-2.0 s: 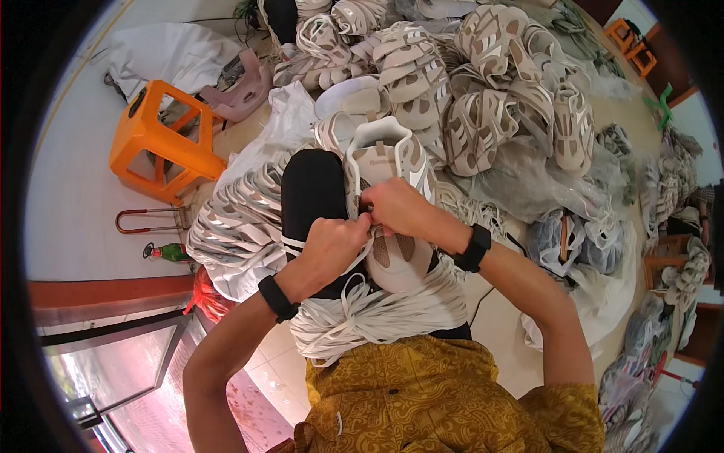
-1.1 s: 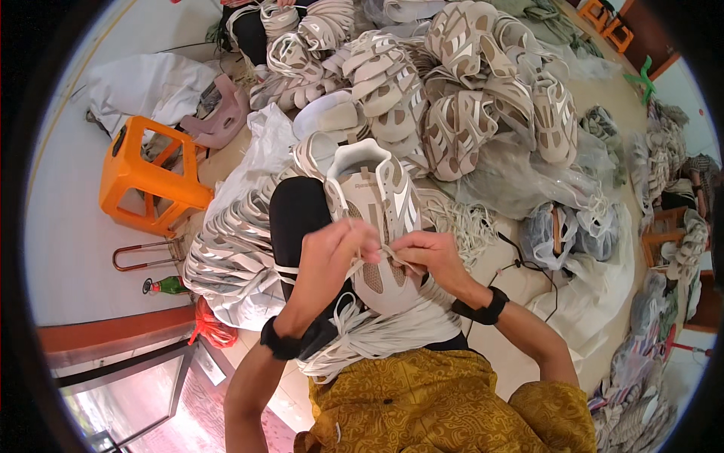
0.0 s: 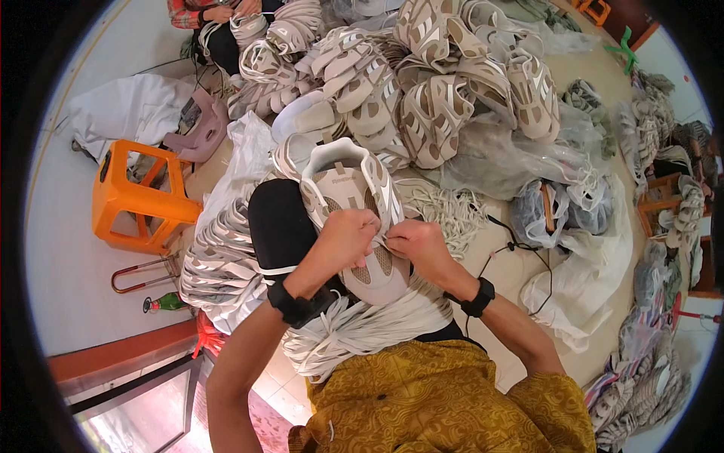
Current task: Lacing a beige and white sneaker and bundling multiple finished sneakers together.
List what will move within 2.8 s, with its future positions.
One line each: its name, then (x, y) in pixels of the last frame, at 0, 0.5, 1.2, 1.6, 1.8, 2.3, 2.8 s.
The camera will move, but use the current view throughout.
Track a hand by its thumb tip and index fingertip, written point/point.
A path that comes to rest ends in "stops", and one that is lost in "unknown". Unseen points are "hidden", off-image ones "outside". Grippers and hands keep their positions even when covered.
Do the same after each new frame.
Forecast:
flat off-white shoelace: (380, 240) (381, 238) (372, 237) (357, 238) (364, 233) (369, 236) (326, 205)
left hand: (371, 223)/(372, 234) (374, 230)/(377, 239) (361, 218)/(357, 223) (351, 208)/(360, 202) (356, 212)/(370, 204) (361, 214)/(372, 222) (266, 55)/(283, 70)
right hand: (390, 245)/(393, 240) (390, 232)/(394, 224) (386, 232)/(395, 223) (372, 218)/(378, 221) (364, 205)/(371, 200) (367, 222)/(351, 192) (330, 200)/(310, 192)

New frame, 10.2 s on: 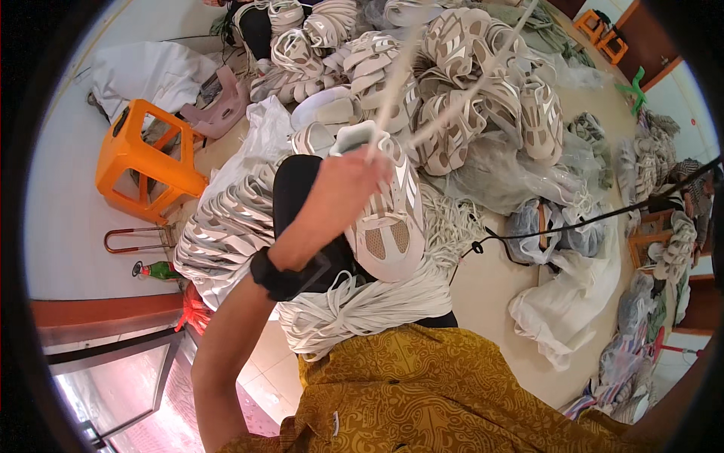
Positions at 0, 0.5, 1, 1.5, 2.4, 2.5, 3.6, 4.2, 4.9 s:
beige and white sneaker: (385, 206) (379, 199) (379, 199) (377, 200) (375, 205) (374, 206) (375, 203) (372, 203) (373, 197)
flat off-white shoelace: (390, 147) (343, 173) (349, 166) (361, 208) (365, 215) (364, 215) (364, 213) (350, 207) (355, 176)
left hand: (386, 172)/(385, 175) (314, 106)/(325, 118) (338, 107)/(352, 117) (305, 113)/(318, 120) (311, 124)/(322, 131) (312, 124)/(323, 132) (316, 116)/(328, 123) (281, 73)/(292, 76) (335, 26)/(351, 38)

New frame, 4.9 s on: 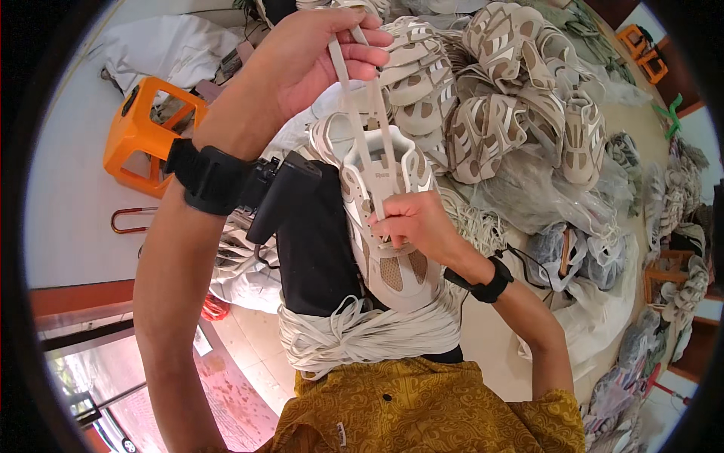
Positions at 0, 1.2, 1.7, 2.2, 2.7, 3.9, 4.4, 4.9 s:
beige and white sneaker: (391, 217) (394, 222) (394, 222) (394, 222) (393, 218) (379, 226) stops
flat off-white shoelace: (376, 181) (390, 240) (399, 232) (405, 226) (384, 241) (376, 254) (387, 250) (390, 250)
left hand: (358, 10)/(380, 26) (57, 242)/(58, 234) unknown
right hand: (382, 229)/(378, 226) (711, 202)/(710, 187) unknown

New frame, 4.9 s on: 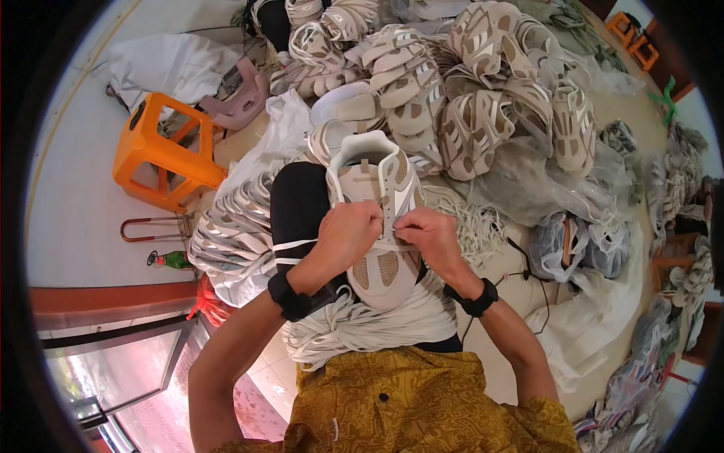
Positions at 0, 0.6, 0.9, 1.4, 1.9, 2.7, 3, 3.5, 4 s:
flat off-white shoelace: (386, 243) (396, 243) (388, 240) (374, 236) (385, 235) (385, 230) (382, 228) (375, 230) (389, 222)
left hand: (376, 218)/(374, 220) (392, 222)/(392, 223) (373, 212)/(370, 210) (285, 129)/(290, 120) (140, 235)/(138, 234) (350, 248)/(348, 241) (339, 246)/(337, 241) (330, 241)/(331, 234) (362, 249)/(362, 238)
right hand: (401, 232)/(401, 227) (406, 233)/(404, 212) (405, 230)/(395, 202) (392, 202)/(391, 208) (573, 138)/(573, 142) (416, 215)/(410, 204) (432, 176)/(425, 159) (392, 218)/(387, 215) (456, 162)/(448, 149)

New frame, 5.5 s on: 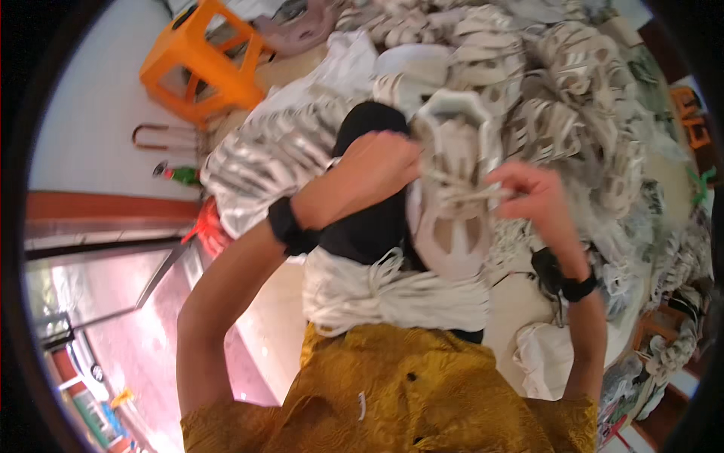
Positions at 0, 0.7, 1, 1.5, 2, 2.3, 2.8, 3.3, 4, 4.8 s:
flat off-white shoelace: (455, 190) (448, 194) (433, 203) (438, 201) (447, 194) (447, 191) (466, 198) (435, 205) (444, 193) (434, 192)
left hand: (413, 169)/(404, 167) (324, 146)/(322, 144) (269, 145)/(269, 143) (395, 181)/(402, 158) (383, 186)/(380, 184) (387, 154)/(385, 147) (360, 229)/(348, 238) (400, 212)/(395, 224) (187, 119)/(195, 105) (52, 173)/(57, 164)
right hand: (502, 207)/(495, 180) (488, 217)/(489, 213) (491, 202)/(489, 183) (492, 242)/(499, 244) (557, 163)/(551, 174) (539, 164)/(533, 162) (609, 156)/(611, 132) (605, 162)/(607, 154) (689, 209)/(686, 198) (705, 265)/(704, 265)

